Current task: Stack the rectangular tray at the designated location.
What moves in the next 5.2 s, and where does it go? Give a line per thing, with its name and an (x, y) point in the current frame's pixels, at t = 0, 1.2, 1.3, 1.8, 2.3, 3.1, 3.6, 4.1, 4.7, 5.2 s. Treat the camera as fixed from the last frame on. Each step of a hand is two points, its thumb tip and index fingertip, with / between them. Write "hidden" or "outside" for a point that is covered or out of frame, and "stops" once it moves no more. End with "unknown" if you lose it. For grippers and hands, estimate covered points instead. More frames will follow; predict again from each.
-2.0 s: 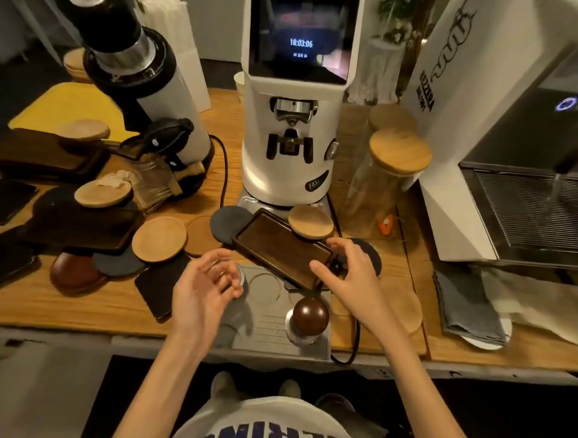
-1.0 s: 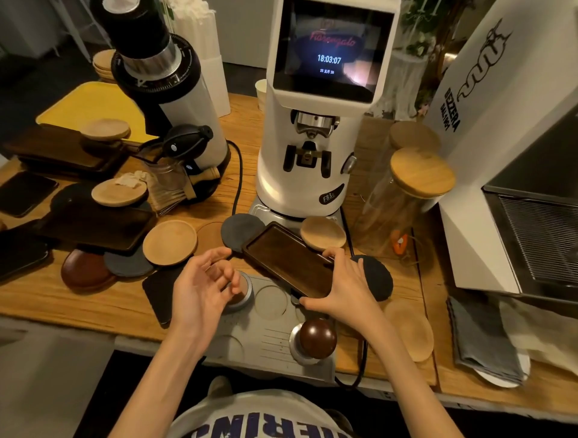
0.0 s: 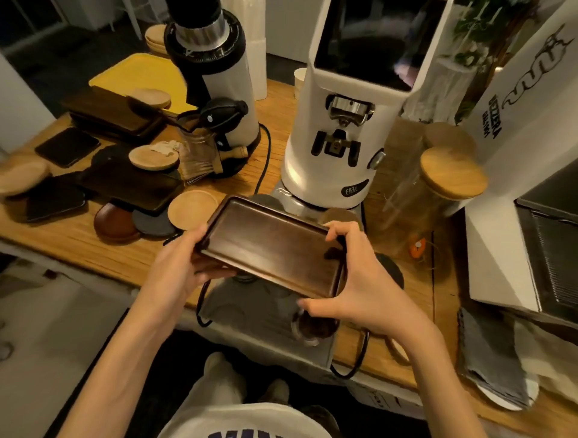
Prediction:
dark brown rectangular wooden tray: (273, 247) (28, 184) (29, 184) (38, 156) (57, 115) (103, 102) stops
left hand: (202, 223)/(224, 229) outside outside outside/(2, 158) (14, 105)/(27, 103) (67, 92)/(78, 84) (71, 91)/(80, 87) (51, 111)/(64, 111) (88, 160)/(92, 158) (91, 162)/(95, 173)
right hand: (299, 304)/(323, 240) (85, 206)/(104, 185) (88, 205)/(106, 184) (91, 173)/(107, 152) (95, 133)/(112, 121) (132, 117)/(149, 108) (137, 113)/(155, 106) (135, 134)/(152, 128) (147, 186)/(164, 176) (150, 186)/(168, 175)

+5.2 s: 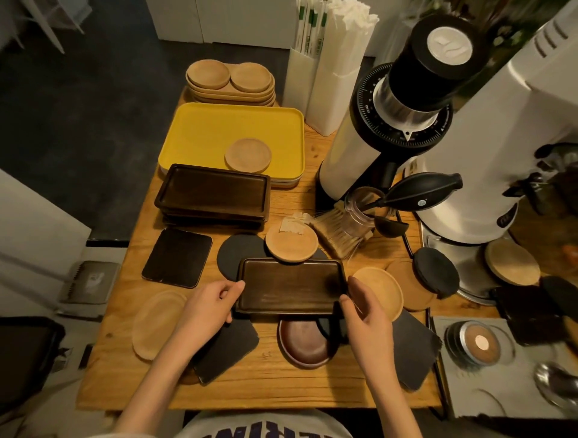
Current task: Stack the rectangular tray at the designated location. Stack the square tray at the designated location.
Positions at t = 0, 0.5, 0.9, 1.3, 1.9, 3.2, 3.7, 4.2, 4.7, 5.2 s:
dark brown rectangular wooden tray: (292, 287) (282, 297) (260, 293) (234, 265) (223, 193) (221, 184) stops
left hand: (240, 280)/(245, 290) (230, 289)/(235, 293) (201, 294)/(204, 289) (162, 270)/(174, 278) (197, 219)/(164, 190) (155, 222)/(138, 206) (160, 283)/(165, 304) (267, 316)/(242, 350) (432, 357)/(440, 413) (490, 347)/(492, 397)
right hand: (343, 293)/(348, 271) (343, 313)/(343, 291) (322, 312)/(325, 287) (295, 281)/(294, 255) (258, 205)/(273, 182) (256, 227)/(270, 202) (288, 307)/(280, 299) (381, 348)/(370, 338) outside outside

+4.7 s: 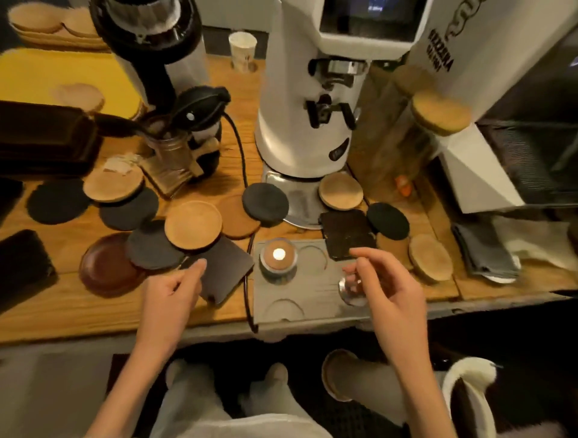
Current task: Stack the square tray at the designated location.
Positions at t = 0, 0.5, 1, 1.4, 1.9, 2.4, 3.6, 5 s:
scratched dark square tray: (348, 234) (348, 234) (348, 234) (347, 235) (345, 236) (347, 237) (342, 222) (136, 291)
left hand: (202, 260)/(186, 303) (258, 247)/(245, 287) (295, 226)/(284, 265) (283, 213)/(285, 249) (282, 211)/(288, 246) (283, 205)/(288, 241) (321, 198)/(360, 204) (79, 285)/(148, 252)
right hand: (361, 261)/(350, 253) (424, 264)/(417, 254) (393, 248)/(395, 234) (354, 251)/(356, 207) (354, 260)/(347, 204) (356, 260)/(351, 206) (361, 262)/(365, 192) (210, 271)/(218, 208)

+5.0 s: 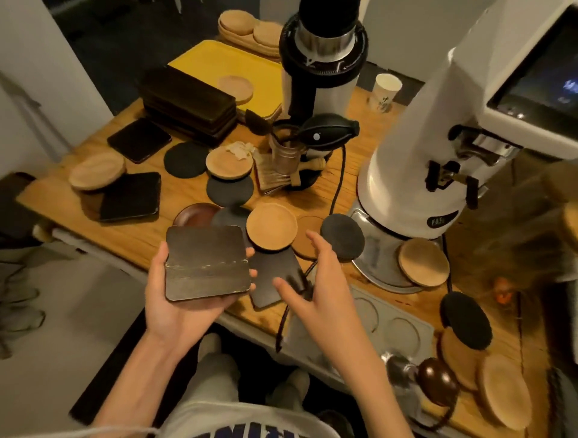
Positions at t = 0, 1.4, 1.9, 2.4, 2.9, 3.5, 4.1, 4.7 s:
scratched dark square tray: (207, 262) (163, 238) (150, 234) (173, 241) (135, 234) (22, 166) (12, 156) (26, 147)
black square tray: (275, 276) (235, 263) (165, 234) (187, 230) (130, 220) (13, 153) (3, 144) (18, 135)
left hand: (174, 238)/(231, 235) (138, 209)/(189, 222) (149, 219)/(192, 230) (173, 222)/(210, 227) (106, 201)/(154, 200) (2, 139)/(57, 143) outside/(43, 133) outside/(57, 133)
right hand: (272, 280)/(305, 227) (196, 267)/(272, 236) (126, 233)/(203, 207) (149, 223)/(201, 207) (148, 205)/(166, 199) (114, 207)/(140, 156) (141, 221)/(134, 163) (123, 223)/(141, 169)

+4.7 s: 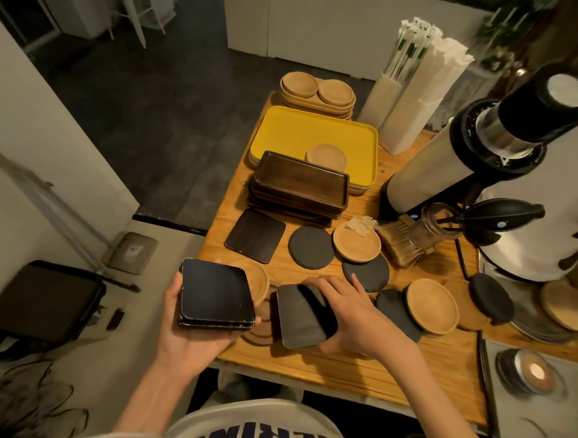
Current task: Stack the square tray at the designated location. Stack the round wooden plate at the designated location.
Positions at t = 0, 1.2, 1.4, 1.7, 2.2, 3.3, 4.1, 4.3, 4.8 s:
scratched dark square tray: (216, 299) (258, 296) (259, 297) (261, 292) (258, 233) stops
black square tray: (216, 293) (260, 294) (261, 295) (262, 290) (258, 231) (252, 230) (256, 233) stops
black square tray: (305, 315) (264, 290) (265, 292) (266, 287) (258, 228) (251, 228) (258, 231) stops
left hand: (185, 276)/(232, 270) (238, 290)/(275, 284) (241, 289)/(276, 285) (246, 279)/(278, 279) (177, 268)/(197, 256) (164, 282)/(168, 298) (324, 296)/(310, 324) (399, 307)/(399, 337) (571, 350)/outside
right hand: (310, 348)/(301, 279) (265, 339)/(256, 249) (266, 339)/(254, 250) (269, 331)/(257, 246) (250, 259)/(263, 208) (240, 241)/(263, 216) (427, 332)/(426, 318) (539, 348)/(536, 333) outside

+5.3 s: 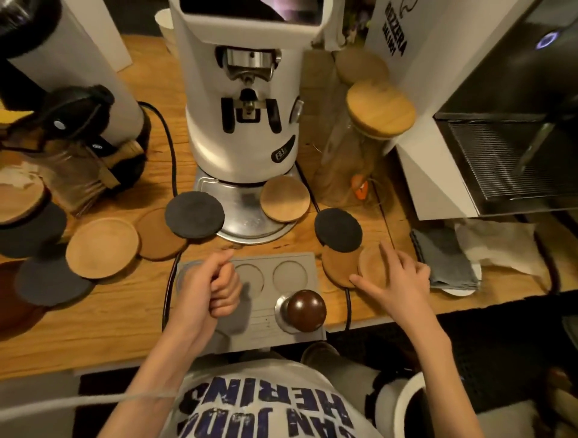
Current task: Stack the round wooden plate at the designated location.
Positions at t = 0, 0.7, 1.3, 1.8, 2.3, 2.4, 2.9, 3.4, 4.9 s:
round light wooden plate: (379, 266) (378, 252) (228, 292) (194, 273) (173, 297) (166, 303) (188, 307) (233, 308) outside
round light wooden plate: (284, 199) (284, 199) (284, 199) (284, 199) (280, 196) (280, 196) (303, 205) (270, 260) outside
left hand: (233, 252)/(213, 291) (232, 255)/(219, 299) (206, 243)/(250, 230) (160, 234)/(210, 215) (133, 264)/(177, 238) (127, 273)/(167, 245) (151, 279)/(192, 248) (201, 275)/(242, 257) outside
right hand: (353, 273)/(386, 239) (348, 260)/(384, 218) (194, 336)/(223, 239) (276, 214)/(285, 182) (260, 216)/(283, 168) (260, 217)/(282, 168) (278, 228)/(308, 172) (237, 315)/(271, 217) (65, 282)/(94, 219)

